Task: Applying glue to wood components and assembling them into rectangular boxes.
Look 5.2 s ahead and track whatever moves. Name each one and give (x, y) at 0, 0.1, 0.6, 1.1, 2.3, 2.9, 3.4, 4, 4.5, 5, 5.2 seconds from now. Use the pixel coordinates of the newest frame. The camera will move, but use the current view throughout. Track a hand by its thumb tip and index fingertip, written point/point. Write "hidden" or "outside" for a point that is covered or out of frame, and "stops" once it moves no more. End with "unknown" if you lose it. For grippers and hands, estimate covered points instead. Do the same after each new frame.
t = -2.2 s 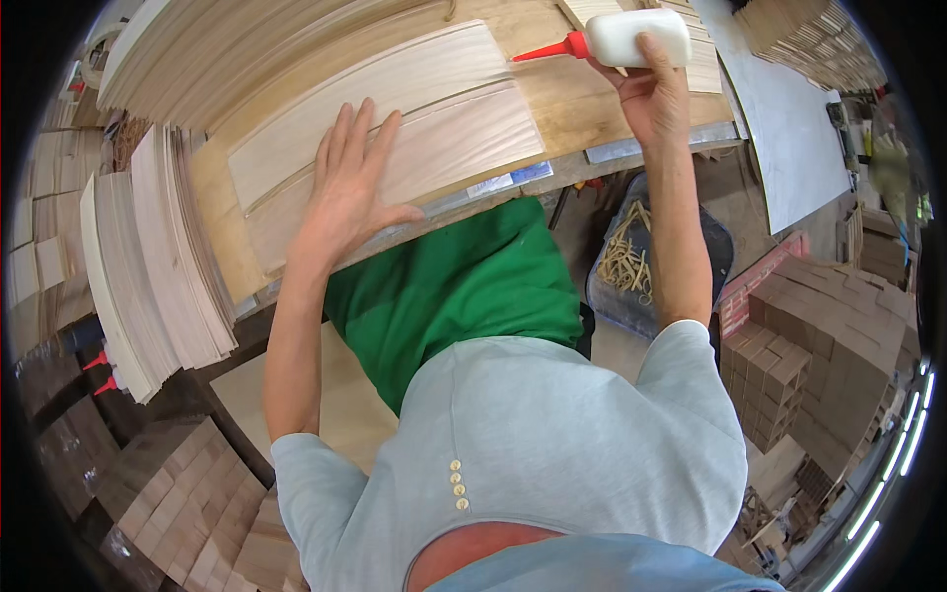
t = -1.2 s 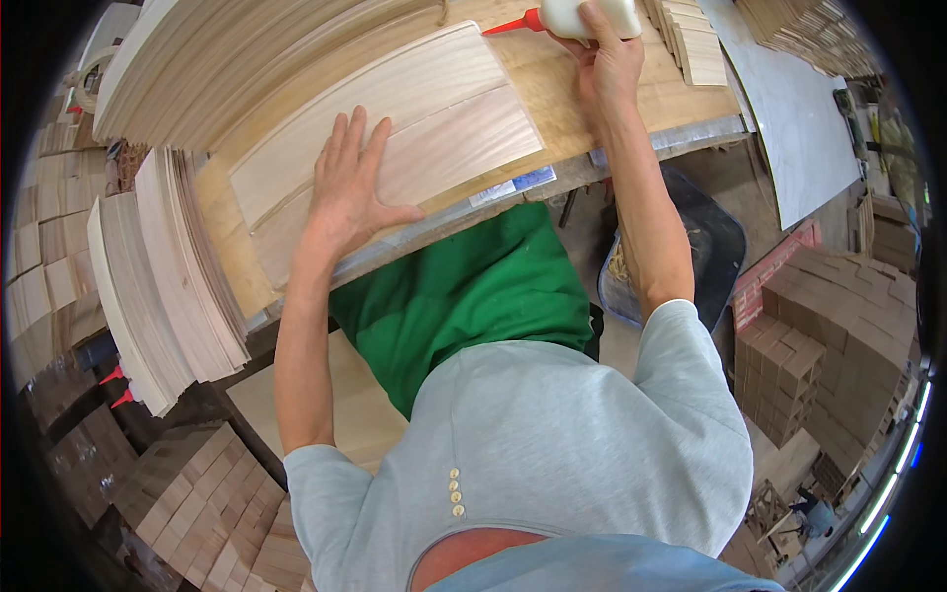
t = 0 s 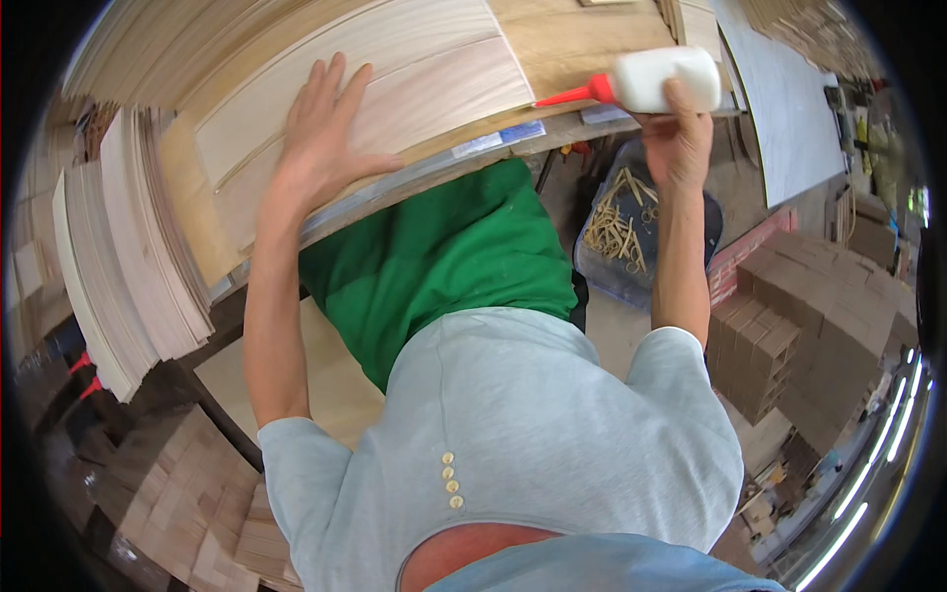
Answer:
white glue bottle with red nozzle: (661, 80) (666, 62) (176, 176) (176, 179) (204, 33) outside outside stops
thin plywood bottom panel: hidden hidden hidden hidden hidden (173, 254) (150, 229) (160, 184) (358, 79) (360, 70) (368, 65)
left hand: (393, 159)/(366, 65) (402, 158)/(370, 68) (421, 148)/(386, 71) (429, 147)/(402, 70) (434, 149)/(407, 57) (184, 184)/(138, 175) (160, 222)/(128, 229) (178, 307)/(137, 271) (232, 173)/(232, 139) (226, 151)/(220, 138) (241, 148)/(238, 123)
right hand: (672, 86)/(672, 64) (679, 68)/(674, 45) (196, 160)/(184, 122) (201, 180)/(180, 137) (210, 40)/outside outside outside (481, 21)/(475, 1) (508, 28)/(506, 15) (510, 21)/(508, 1) (506, 26)/(506, 4)

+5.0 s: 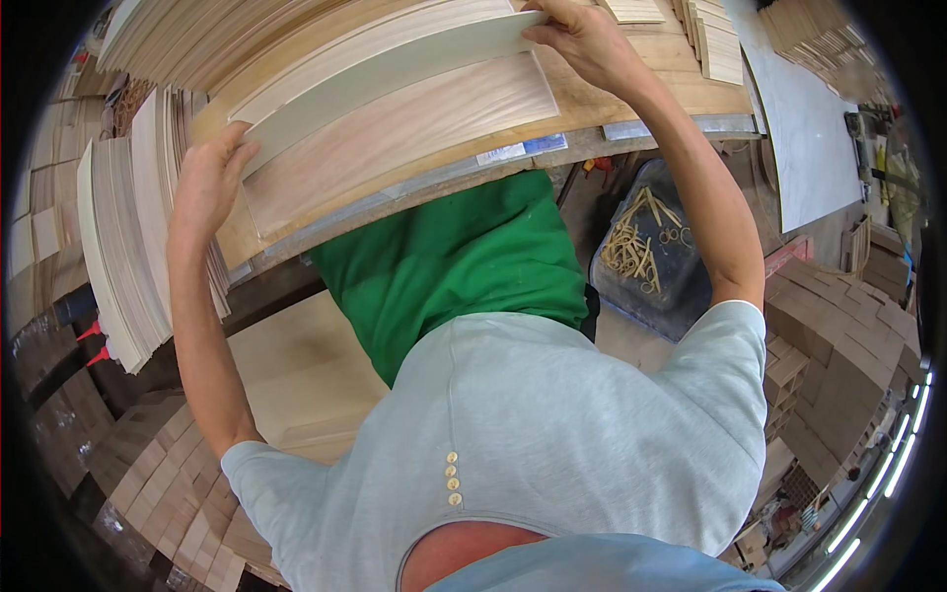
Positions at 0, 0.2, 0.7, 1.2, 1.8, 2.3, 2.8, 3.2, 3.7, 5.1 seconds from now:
small wooden end piece: hidden (631, 7) outside (599, 51) (567, 60) (565, 70) stops
small wooden end piece: hidden hidden hidden outside outside outside outside (675, 13) (183, 234) (229, 218)
left hand: (252, 144)/(246, 131) (266, 142)/(264, 118) (338, 100)/(334, 87) (341, 93)/(334, 79) (341, 94)/(331, 88) (343, 106)/(344, 69) (288, 204)/(260, 141) (438, 216)/(410, 148) (211, 247)/(191, 232) (248, 119)/(227, 77)
right hand: (530, 32)/(529, 12) (527, 37)/(528, 15) (625, 17)/(652, 1) (619, 64)/(626, 45) (573, 81)/(588, 50) (584, 79)/(593, 29) (615, 20)/outside (656, 57)/outside (557, 17)/outside (627, 12)/outside

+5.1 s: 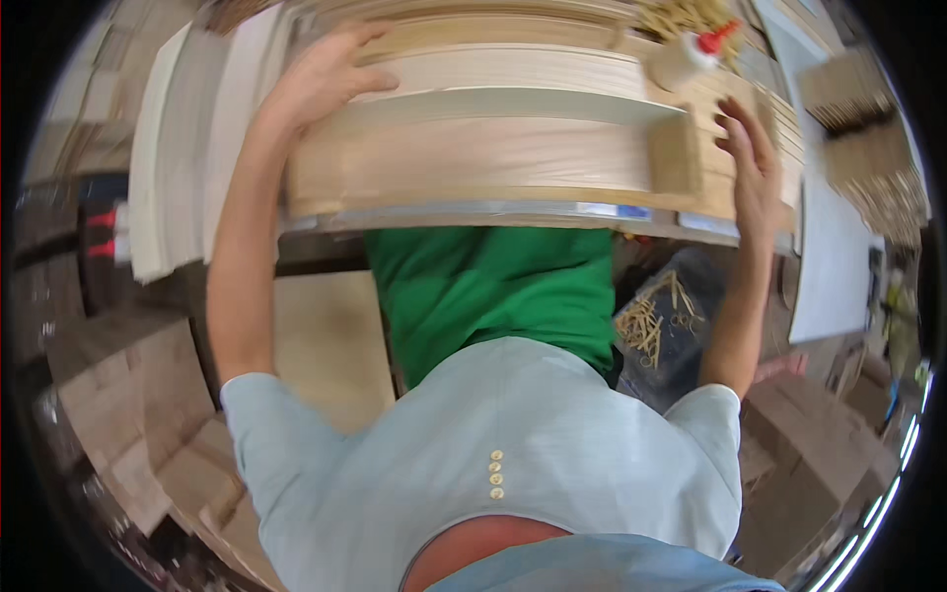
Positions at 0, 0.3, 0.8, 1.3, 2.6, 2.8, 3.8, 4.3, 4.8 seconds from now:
long pinkish wooden side board: (496, 155) (496, 155) (496, 155) (496, 155) (496, 155) (496, 155) (496, 155) (489, 177) (508, 182)
long pale wooden side board: (500, 68) (506, 44) outside (308, 122) (544, 110) (544, 114) (487, 123) (495, 126) (506, 123)
left hand: (379, 77)/(368, 28) (393, 65)/(396, 43) outside (301, 150)/(300, 83) (416, 176)/(461, 73) (421, 176)/(467, 75) (307, 203)/(318, 98) (282, 171)/(277, 131) (281, 140)/(301, 140)
right hand: (734, 122)/(727, 101) (728, 221)/(734, 200) (546, 282)/(534, 262) (460, 345)/(402, 181) (688, 200)/(701, 85) (685, 199)/(693, 88) (687, 207)/(684, 97) (707, 148)/(695, 104) (688, 131)/(660, 122)

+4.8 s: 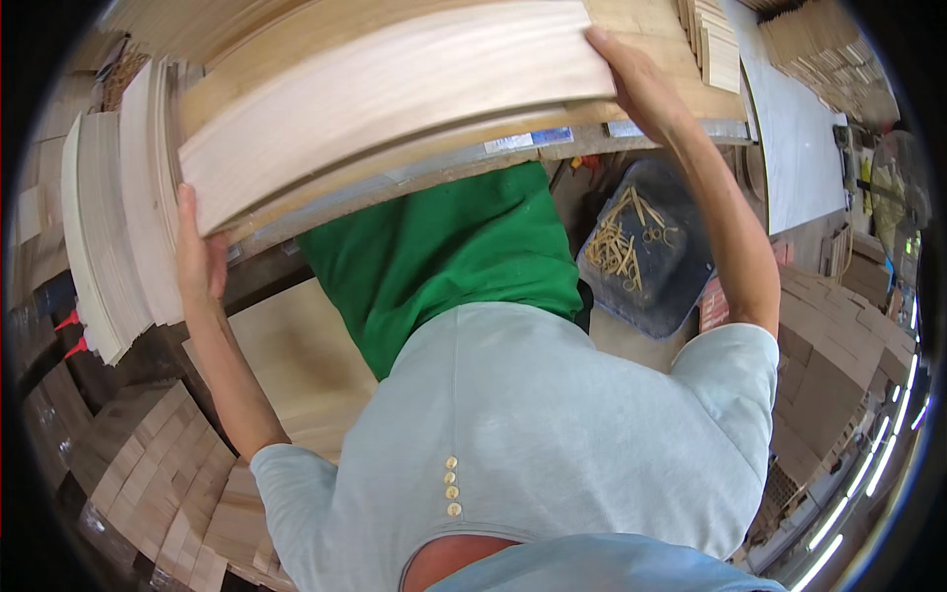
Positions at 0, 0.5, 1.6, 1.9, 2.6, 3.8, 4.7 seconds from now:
long pinkish wooden side board: (414, 147) hidden (396, 3) (403, 3) (387, 14) stops
long pale wooden side board: (397, 87) (398, 113) (427, 115) (429, 120) (418, 115) stops
tan rubber band: hidden hidden hidden hidden outside (400, 122) (411, 111)
left hand: (180, 187)/(204, 177) (184, 212)/(208, 188) (245, 193)/(204, 106) (246, 187)/(202, 109) (207, 233)/(159, 192) (201, 203)/(188, 166) (194, 124)/(207, 117)
right hand: (593, 37)/(564, 39) (621, 42)/(587, 45) (595, 90)/outside (590, 91)/outside outside (638, 34)/(624, 12) outside

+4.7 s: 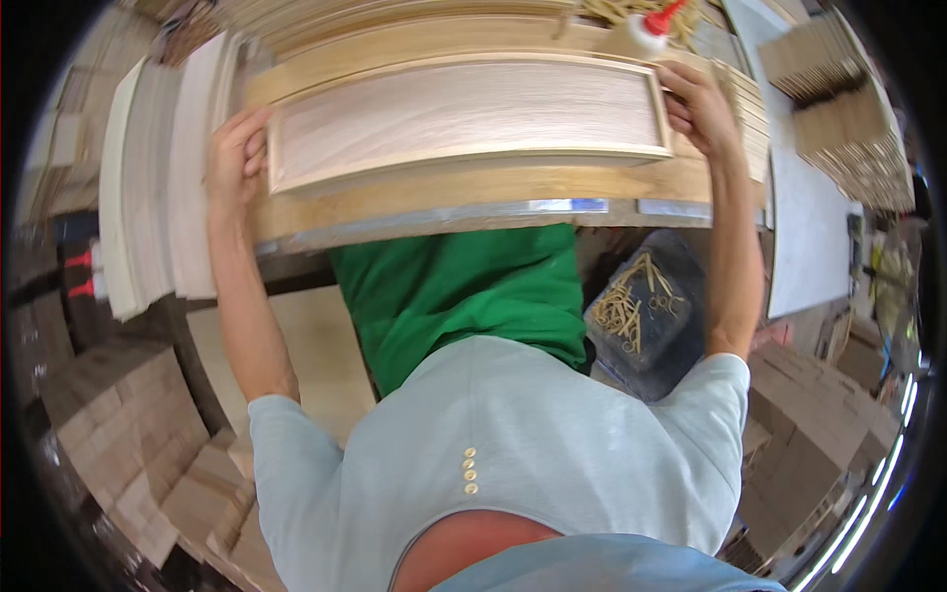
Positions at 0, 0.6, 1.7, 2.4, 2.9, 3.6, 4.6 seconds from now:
long pinkish wooden side board: (462, 58) (462, 58) (465, 53) (484, 166) (486, 166) (479, 169) (479, 169)
long pale wooden side board: (471, 157) (471, 157) (483, 154) (475, 119) (468, 92) stops
thin plywood bottom panel: (466, 108) (466, 108) (472, 107) (472, 122) (472, 133) stops
small wooden end piece: (660, 110) (660, 110) (670, 116) (696, 125) (657, 122) (647, 125) (647, 125)
small wooden end piece: (274, 148) (274, 148) (275, 147) (258, 164) (287, 156) stops
tan rubber band: (471, 154) (471, 150) (489, 150) (492, 226) hidden hidden hidden
tan rubber band: hidden hidden hidden hidden hidden (672, 28) (671, 109)
left hand: (262, 108)/(274, 105) (270, 155)/(279, 136) (269, 161)/(273, 127) (264, 232)/(249, 139) (274, 167)/(260, 128) (212, 212)/(212, 172) (517, 192)/(523, 132)
right hand: (661, 69)/(648, 69) (679, 83)/(661, 72) (665, 94)/(639, 113) (702, 181)/(669, 91) (676, 165)/(663, 79) (676, 33)/(677, 32) (689, 117)/(681, 78)

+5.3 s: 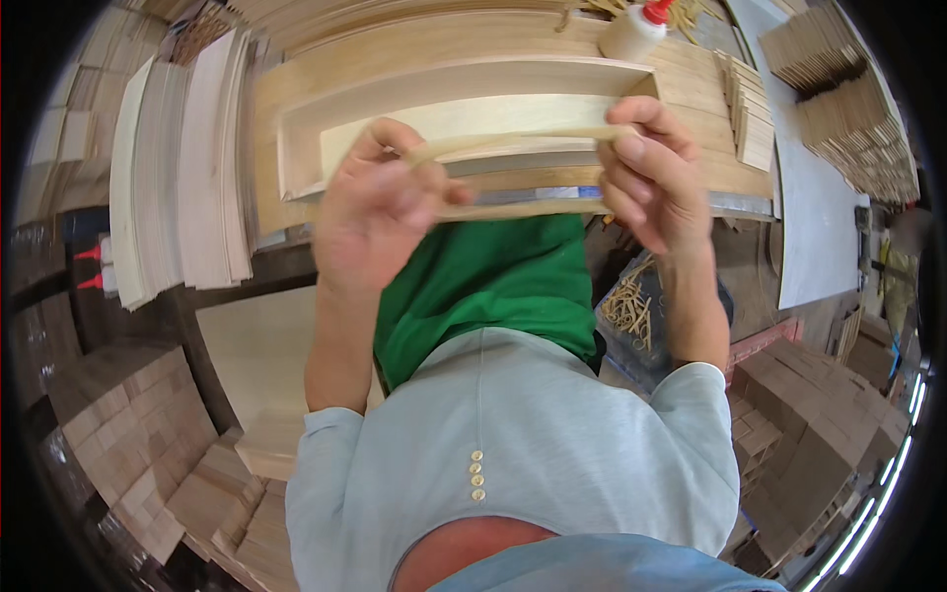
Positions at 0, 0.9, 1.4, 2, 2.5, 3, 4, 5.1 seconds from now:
long pinkish wooden side board: (481, 154) (481, 154) (482, 162) (498, 163) (484, 167) (484, 175) (472, 168) (472, 168)
thin plywood bottom panel: (473, 115) (473, 115) (480, 129) (487, 133) (479, 133) (480, 141) (468, 133) (468, 133)
small wooden end piece: (639, 87) (639, 87) (649, 112) (655, 114) (637, 110) (641, 118) (652, 119) (652, 119)
tan rubber band: (511, 141) (483, 159) (482, 164) (483, 162) (483, 159) (483, 169) hidden hidden
left hand: (400, 188)/(407, 140) (281, 117)/(294, 100) (270, 122)/(284, 110) (290, 134)/(272, 106) (319, 201)/(328, 89) (337, 209)/(327, 94) (648, 137)/(642, 110) (291, 173)/(278, 158)
right hand: (637, 151)/(631, 121) (676, 79)/(659, 69) (665, 81)/(646, 74) (646, 85)/(641, 76) (652, 162)/(623, 61) (650, 171)/(628, 69) (660, 114)/(649, 96) (506, 5)/outside

